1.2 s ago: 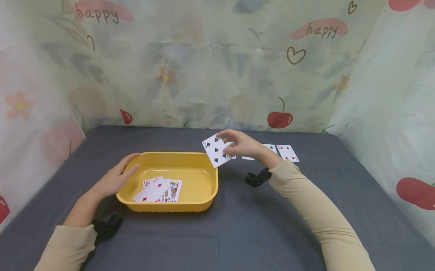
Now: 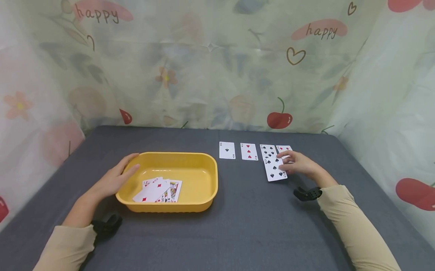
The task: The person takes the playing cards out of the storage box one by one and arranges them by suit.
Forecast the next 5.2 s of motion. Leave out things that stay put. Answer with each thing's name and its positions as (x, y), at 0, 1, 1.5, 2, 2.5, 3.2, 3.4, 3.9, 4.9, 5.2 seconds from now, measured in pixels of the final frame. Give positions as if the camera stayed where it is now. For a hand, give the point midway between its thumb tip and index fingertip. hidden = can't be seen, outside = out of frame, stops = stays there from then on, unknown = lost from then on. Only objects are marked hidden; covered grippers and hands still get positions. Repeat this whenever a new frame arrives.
two of diamonds card: (152, 191) (152, 191) (152, 191) (152, 191) (152, 191) (152, 191) (150, 192) (159, 193) (169, 173) (181, 166)
right hand: (275, 162) (270, 161) (232, 154) (194, 157) (168, 167) (151, 182) (155, 185) (162, 187) (173, 163) (185, 156)

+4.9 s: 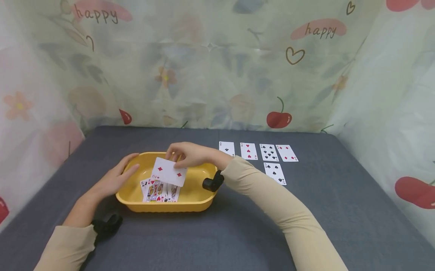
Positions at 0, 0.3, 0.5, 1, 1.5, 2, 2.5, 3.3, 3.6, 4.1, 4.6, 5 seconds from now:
two of diamonds card: (169, 172) (181, 166) (191, 161) (218, 152) (251, 151) (282, 156) (297, 169) (298, 174) stops
right hand: (173, 163) (184, 156) (195, 151) (222, 147) (254, 146) (283, 152) (297, 165) (299, 168) (284, 160) (233, 153) (189, 156) (171, 162)

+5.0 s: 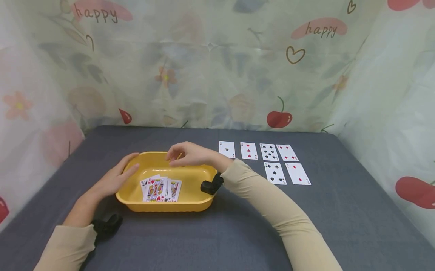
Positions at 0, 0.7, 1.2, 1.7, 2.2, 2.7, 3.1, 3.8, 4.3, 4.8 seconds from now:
king of hearts card: (156, 189) (156, 189) (157, 190) (152, 188) (162, 178) (182, 167) (200, 163) (226, 160) (243, 162) (251, 168)
right hand: (171, 162) (160, 176) (162, 182) (159, 175) (165, 162) (185, 153) (204, 149) (230, 148) (246, 150) (253, 157)

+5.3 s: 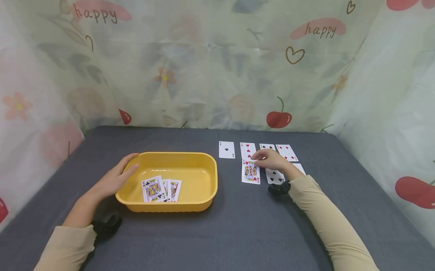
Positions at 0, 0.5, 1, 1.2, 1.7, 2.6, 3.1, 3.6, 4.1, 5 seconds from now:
king of clubs card: (154, 189) (154, 189) (154, 189) (154, 189) (154, 189) (154, 189) (154, 189) (154, 190) (153, 190) (168, 173)
right hand: (252, 161) (252, 160) (244, 154) (232, 151) (192, 153) (158, 167) (154, 176) (156, 181) (157, 180) (171, 157)

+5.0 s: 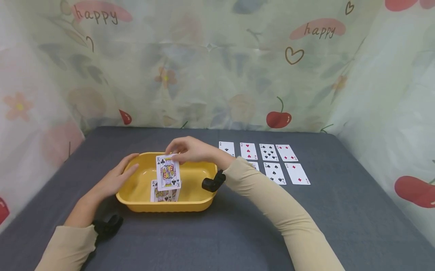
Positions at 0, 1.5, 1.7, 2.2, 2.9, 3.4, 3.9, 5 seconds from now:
king of clubs card: (168, 172) (219, 154) (227, 154) (237, 160) (233, 169) stops
right hand: (171, 157) (222, 141) (230, 141) (240, 148) (234, 156) (235, 152) (219, 146) (167, 163)

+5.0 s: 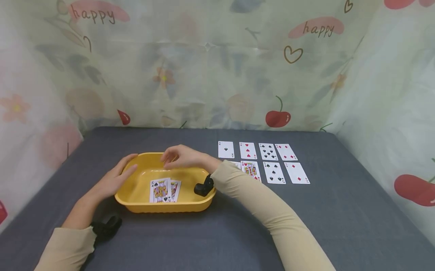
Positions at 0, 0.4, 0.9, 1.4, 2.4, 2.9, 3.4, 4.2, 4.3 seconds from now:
king of spades card: (160, 190) (160, 190) (160, 190) (161, 191) (173, 166) (194, 159) (211, 158) (248, 162) (252, 164)
right hand: (166, 164) (164, 172) (167, 178) (168, 182) (183, 154) (205, 147) (222, 146) (256, 150) (260, 152)

